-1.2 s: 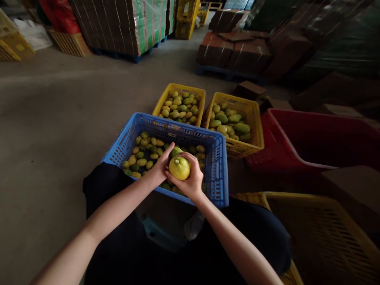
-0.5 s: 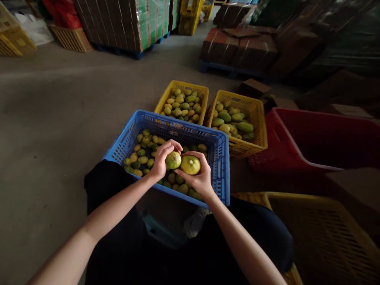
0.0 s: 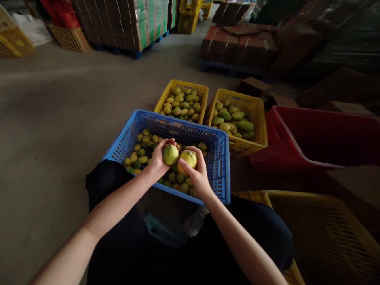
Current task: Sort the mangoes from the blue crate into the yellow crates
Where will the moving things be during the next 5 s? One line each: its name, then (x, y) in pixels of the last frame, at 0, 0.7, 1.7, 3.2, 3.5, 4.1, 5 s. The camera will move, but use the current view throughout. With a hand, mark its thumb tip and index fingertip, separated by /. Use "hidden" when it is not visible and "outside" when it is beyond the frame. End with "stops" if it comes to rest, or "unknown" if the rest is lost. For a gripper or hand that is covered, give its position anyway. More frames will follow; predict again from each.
small green mango: (170, 154) (174, 156) (177, 167) (176, 163) (173, 168) (174, 162) (171, 155)
plump yellow mango: (187, 161) (187, 164) (195, 180) (191, 167) (192, 168) (191, 165) (190, 161)
left hand: (169, 141)/(173, 143) (170, 148)/(175, 148) (182, 147)/(196, 154) (173, 145)/(181, 147) (171, 147)/(175, 149) (170, 150)/(174, 153) (167, 147)/(171, 148)
right hand: (180, 161)/(186, 150) (188, 155)/(184, 157) (194, 179)/(187, 170) (202, 147)/(189, 154) (204, 151)/(192, 158) unknown

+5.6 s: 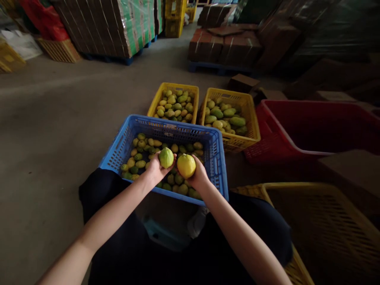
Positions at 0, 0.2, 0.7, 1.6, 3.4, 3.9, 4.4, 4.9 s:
plump yellow mango: (186, 165) (187, 165) (192, 166) (189, 169) (201, 168) (221, 158) (235, 125) (235, 125)
left hand: (163, 151)/(168, 150) (161, 147)/(163, 149) (161, 152)/(168, 150) (172, 148)/(178, 158) unknown
right hand: (191, 155)/(186, 156) (191, 153)/(186, 155) (200, 155)/(195, 157) (196, 156)/(184, 163) (208, 164)/(207, 168) (224, 146)/(224, 147) (222, 138)/(220, 137) (200, 173)/(198, 164)

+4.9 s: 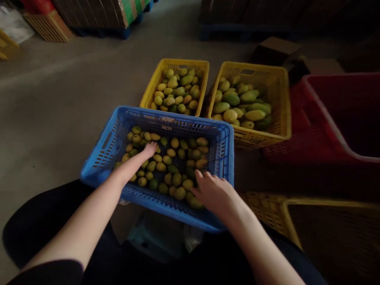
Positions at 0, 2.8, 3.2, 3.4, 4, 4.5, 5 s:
large ridged yellow-green mango: hidden (95, 140) (134, 173) (136, 178) (133, 202) (152, 184) (149, 165)
small yellow-green mango: hidden (149, 164) (181, 176) (169, 174) (170, 202) (179, 186) (180, 184)
left hand: (153, 153)/(157, 150) (88, 124)/(91, 123) (127, 146)/(141, 152) (128, 152)/(138, 161) (124, 182)/(153, 191) (147, 159)/(163, 169) (145, 153)/(152, 152)
right hand: (193, 187)/(192, 175) (143, 168)/(150, 162) (169, 180)/(181, 162) (155, 190)/(173, 162) (145, 209)/(158, 185) (166, 180)/(169, 175) (185, 163)/(178, 172)

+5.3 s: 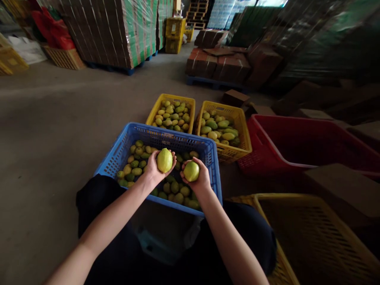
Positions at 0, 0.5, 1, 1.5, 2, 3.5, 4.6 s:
large ridged yellow-green mango: (164, 160) (165, 161) (166, 164) (175, 168) (169, 177) (180, 169) (189, 164)
small yellow-green mango: (191, 171) (193, 170) (194, 171) (182, 164) (170, 157) (164, 164) (161, 158)
left hand: (162, 152)/(168, 149) (162, 152)/(169, 149) (164, 155)/(170, 152) (169, 153)/(179, 152) (165, 150)/(170, 153) (161, 156)/(164, 156) (159, 148)/(160, 151)
right hand: (192, 158)/(189, 162) (197, 157)/(191, 160) (197, 157)/(194, 161) (187, 156)/(183, 154) (160, 182)/(165, 166) (184, 161)/(178, 162) (194, 155)/(188, 156)

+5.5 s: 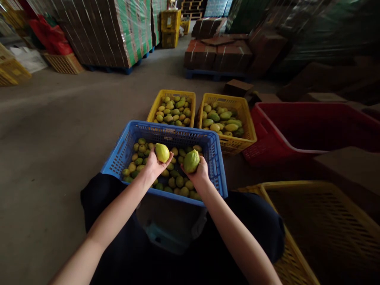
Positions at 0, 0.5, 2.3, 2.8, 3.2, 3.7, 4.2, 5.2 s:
large ridged yellow-green mango: (191, 161) (192, 163) (205, 156) (202, 166) (200, 162) (195, 157) (190, 159) (187, 154)
small yellow-green mango: (162, 152) (159, 146) (178, 129) (184, 164) (183, 160) (168, 151) (169, 154) (168, 154)
left hand: (156, 146)/(161, 145) (156, 148)/(158, 144) (181, 139)/(177, 128) (191, 176)/(188, 156) (188, 171)/(187, 153) (162, 146)/(171, 147) (163, 151)/(171, 151) (167, 142)/(172, 142)
right hand: (196, 156)/(194, 155) (198, 156)/(193, 156) (210, 151)/(205, 148) (215, 157)/(200, 158) (211, 151)/(198, 154) (199, 147)/(193, 150) (192, 149)/(189, 155) (191, 148)/(189, 145)

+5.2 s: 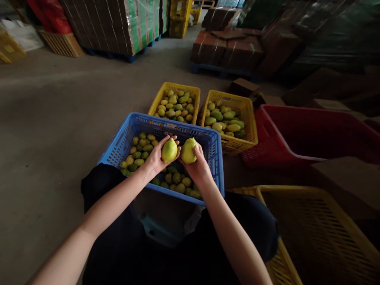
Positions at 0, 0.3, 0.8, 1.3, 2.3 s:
large ridged yellow-green mango: (189, 151) (189, 164) (192, 155) (194, 158) (209, 156)
left hand: (169, 138)/(174, 138) (170, 138)/(174, 144) (166, 142)/(175, 140) (167, 144)/(175, 137) (164, 124)/(167, 127)
right hand: (195, 146)/(192, 143) (198, 150)/(185, 156) (198, 145)/(189, 145) (201, 148)/(195, 144) (217, 146)/(213, 142)

